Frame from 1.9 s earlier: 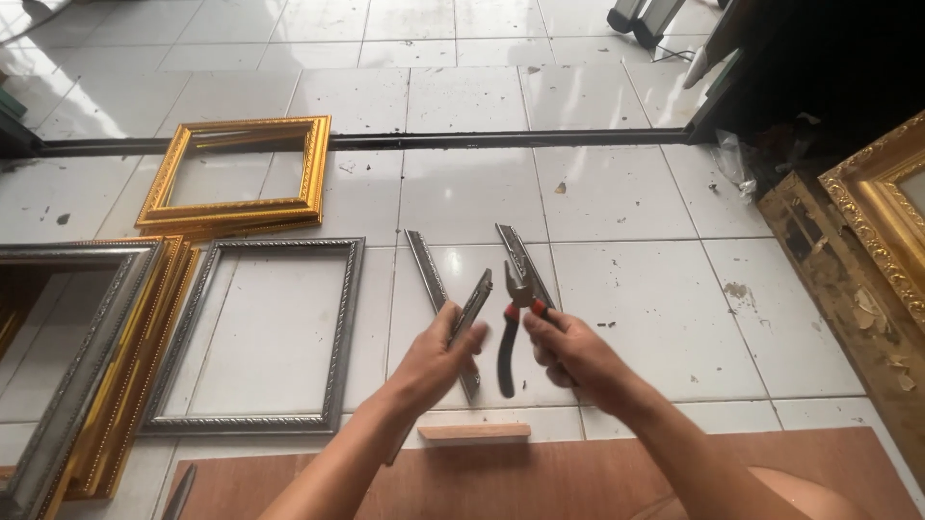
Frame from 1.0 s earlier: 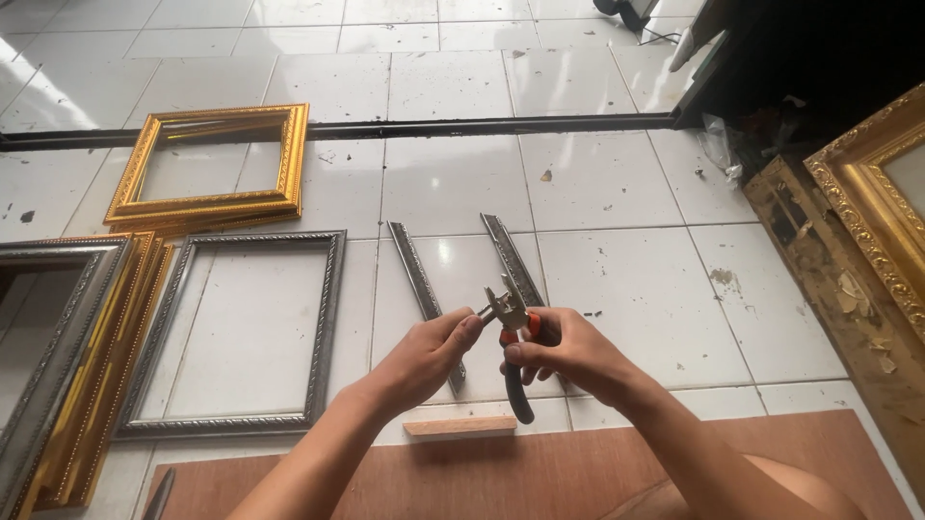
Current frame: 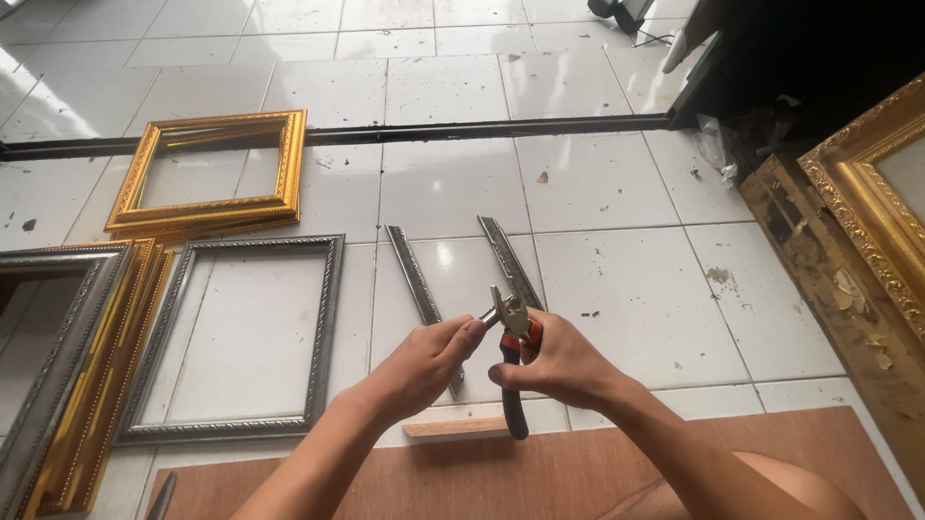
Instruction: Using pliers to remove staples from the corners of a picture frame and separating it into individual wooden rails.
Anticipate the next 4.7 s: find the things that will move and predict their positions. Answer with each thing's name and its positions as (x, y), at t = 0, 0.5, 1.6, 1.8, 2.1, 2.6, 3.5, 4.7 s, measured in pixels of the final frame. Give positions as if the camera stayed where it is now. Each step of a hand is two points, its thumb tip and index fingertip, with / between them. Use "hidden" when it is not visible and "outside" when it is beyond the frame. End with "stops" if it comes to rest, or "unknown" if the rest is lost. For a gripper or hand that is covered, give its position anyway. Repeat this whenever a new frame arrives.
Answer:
pliers with red and black handles: (519, 334) (518, 327) (492, 289) (508, 301) (515, 303) (519, 304) (502, 307) (510, 297)
short gray frame rail: (437, 358) (442, 359) (442, 374) (472, 390) (437, 377) (425, 373) stops
left hand: (478, 318)/(469, 363) (473, 312)/(474, 375) (491, 347)/(485, 321) (526, 374)/(504, 337) (466, 307)/(469, 336) (466, 306)/(473, 338) (460, 290)/(463, 338) (465, 300)/(469, 322)
right hand: (490, 375)/(510, 354) (493, 367)/(507, 354) (505, 324)/(504, 309) (488, 340)/(493, 323) (496, 357)/(511, 318) (504, 352)/(529, 312) (486, 362)/(500, 348) (493, 347)/(520, 341)

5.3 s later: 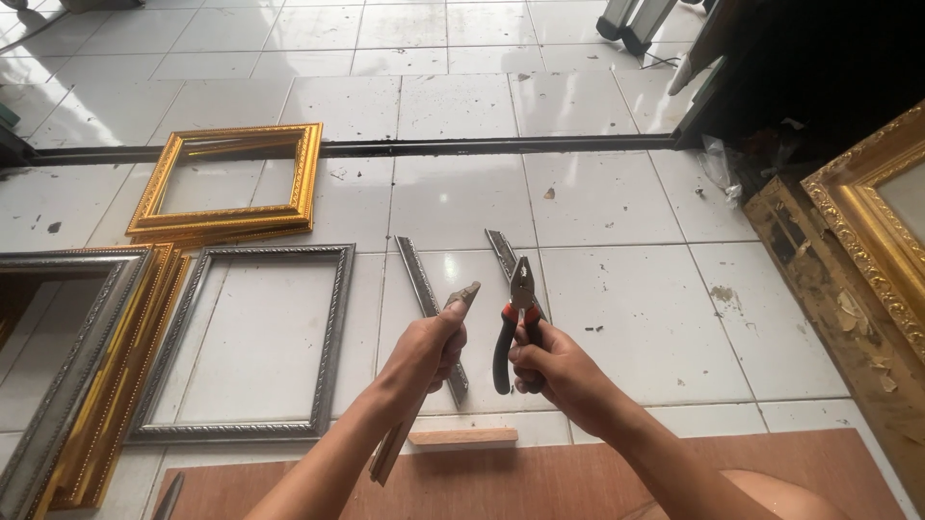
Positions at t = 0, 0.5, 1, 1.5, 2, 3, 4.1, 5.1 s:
pliers with red and black handles: (520, 312) (519, 307) (522, 335) (506, 338) (508, 343) (570, 288) (609, 322) (609, 322)
short gray frame rail: (425, 381) (448, 400) (427, 361) (429, 365) (428, 365) (420, 386) (440, 398) (441, 383)
left hand: (465, 301)/(441, 347) (511, 378)/(483, 354) (477, 314)/(453, 350) (484, 326)/(458, 363) (479, 323)/(448, 361) (471, 306)/(450, 347) (412, 290)/(449, 317) (477, 339)/(458, 375)
right hand: (512, 353)/(500, 323) (521, 351)/(526, 342) (507, 379)/(516, 366) (477, 389)/(507, 365) (497, 390)/(514, 380) (555, 308)/(566, 298) (510, 345)/(495, 316) (534, 324)/(527, 327)

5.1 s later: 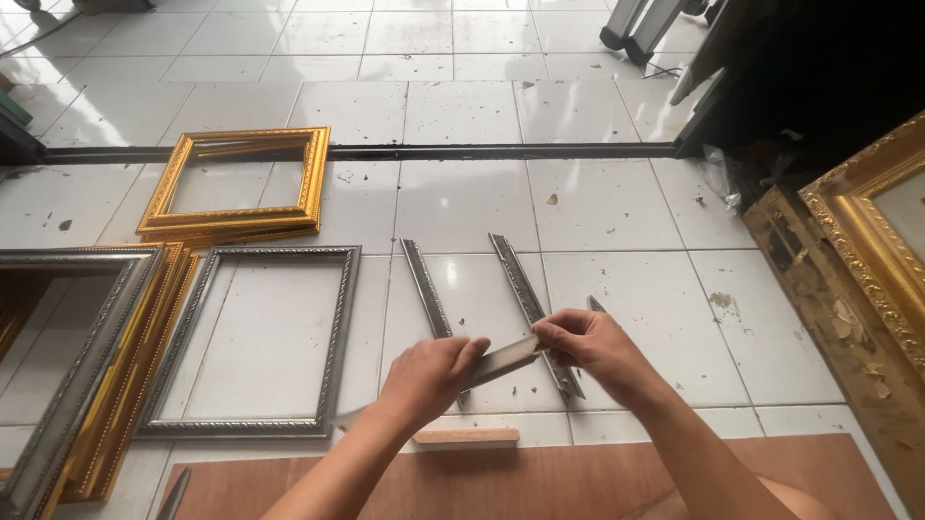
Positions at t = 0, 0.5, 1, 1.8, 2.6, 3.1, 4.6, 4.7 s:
pliers with red and black handles: (601, 309) (601, 309) (601, 309) (601, 309) (601, 309) (601, 309) (502, 328) (502, 320)
short gray frame rail: (445, 383) (463, 373) (530, 293) (560, 304) stops
short gray frame rail: (535, 306) (535, 306) (542, 312) (549, 316) (426, 352) (421, 348) (451, 375) (436, 348)
long gray frame rail: (530, 315) (530, 315) (530, 315) (530, 315) (535, 316) (483, 288) stops
left hand: (481, 340)/(461, 375) (479, 323)/(458, 370) (466, 330)/(470, 311) (454, 327)/(455, 318) (449, 355)/(440, 352) (437, 319)/(438, 329) (492, 356)/(486, 358) (474, 334)/(467, 357)
right hand: (537, 327)/(530, 330) (564, 292)/(538, 326) (541, 312)/(528, 323) (548, 347)/(558, 317) (549, 331)/(549, 329) (519, 355)/(521, 334) (492, 373)/(526, 374) (505, 357)/(510, 365)

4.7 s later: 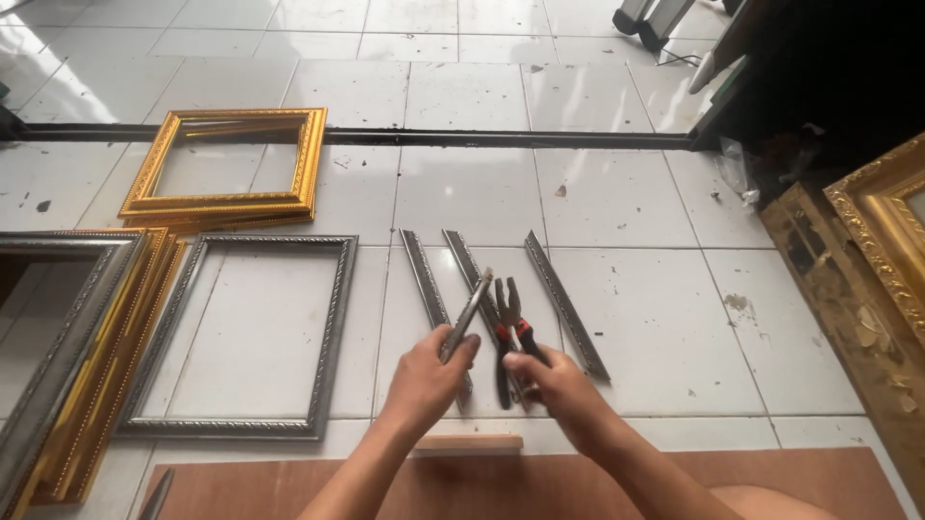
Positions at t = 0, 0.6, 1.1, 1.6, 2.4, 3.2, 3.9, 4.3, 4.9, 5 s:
pliers with red and black handles: (513, 331) (529, 347) (533, 344) (521, 346) (532, 339) (534, 343) (533, 345) (532, 348) (533, 339) (547, 327)
left hand: (477, 335)/(468, 359) (474, 340)/(449, 355) (480, 341)/(454, 365) (479, 339)/(453, 371) (475, 339)/(451, 371) (484, 345)/(451, 368) (488, 344)/(456, 366) (486, 346)/(454, 368) (490, 341)/(464, 370) (495, 346)/(468, 372)
right hand: (509, 360)/(514, 369) (522, 356)/(503, 358) (520, 352)/(521, 384) (515, 350)/(497, 370) (523, 375)/(513, 342) (520, 347)/(510, 354) (517, 349)/(519, 377) (518, 350)/(513, 382) (521, 339)/(507, 352) (527, 326)/(518, 339)

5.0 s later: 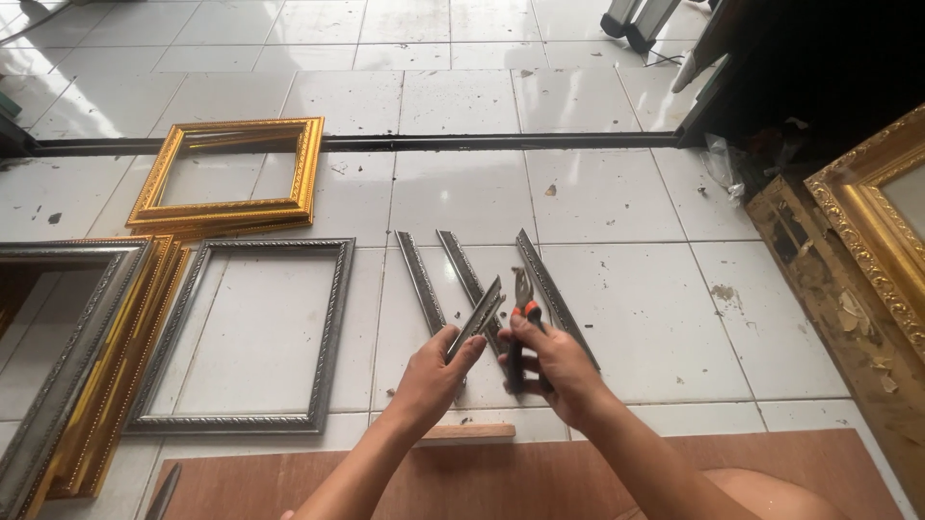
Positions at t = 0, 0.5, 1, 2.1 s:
pliers with red and black handles: (525, 312) (523, 306) (516, 320) (492, 363)
short gray frame rail: (442, 364) (449, 369) (444, 396) (415, 356)
left hand: (482, 336)/(458, 362) (487, 339)/(457, 365) (445, 316)/(483, 363) (443, 320)/(444, 330)
right hand: (512, 317)/(505, 330) (512, 315)/(507, 324) (495, 333)/(498, 347) (491, 375)/(513, 400)

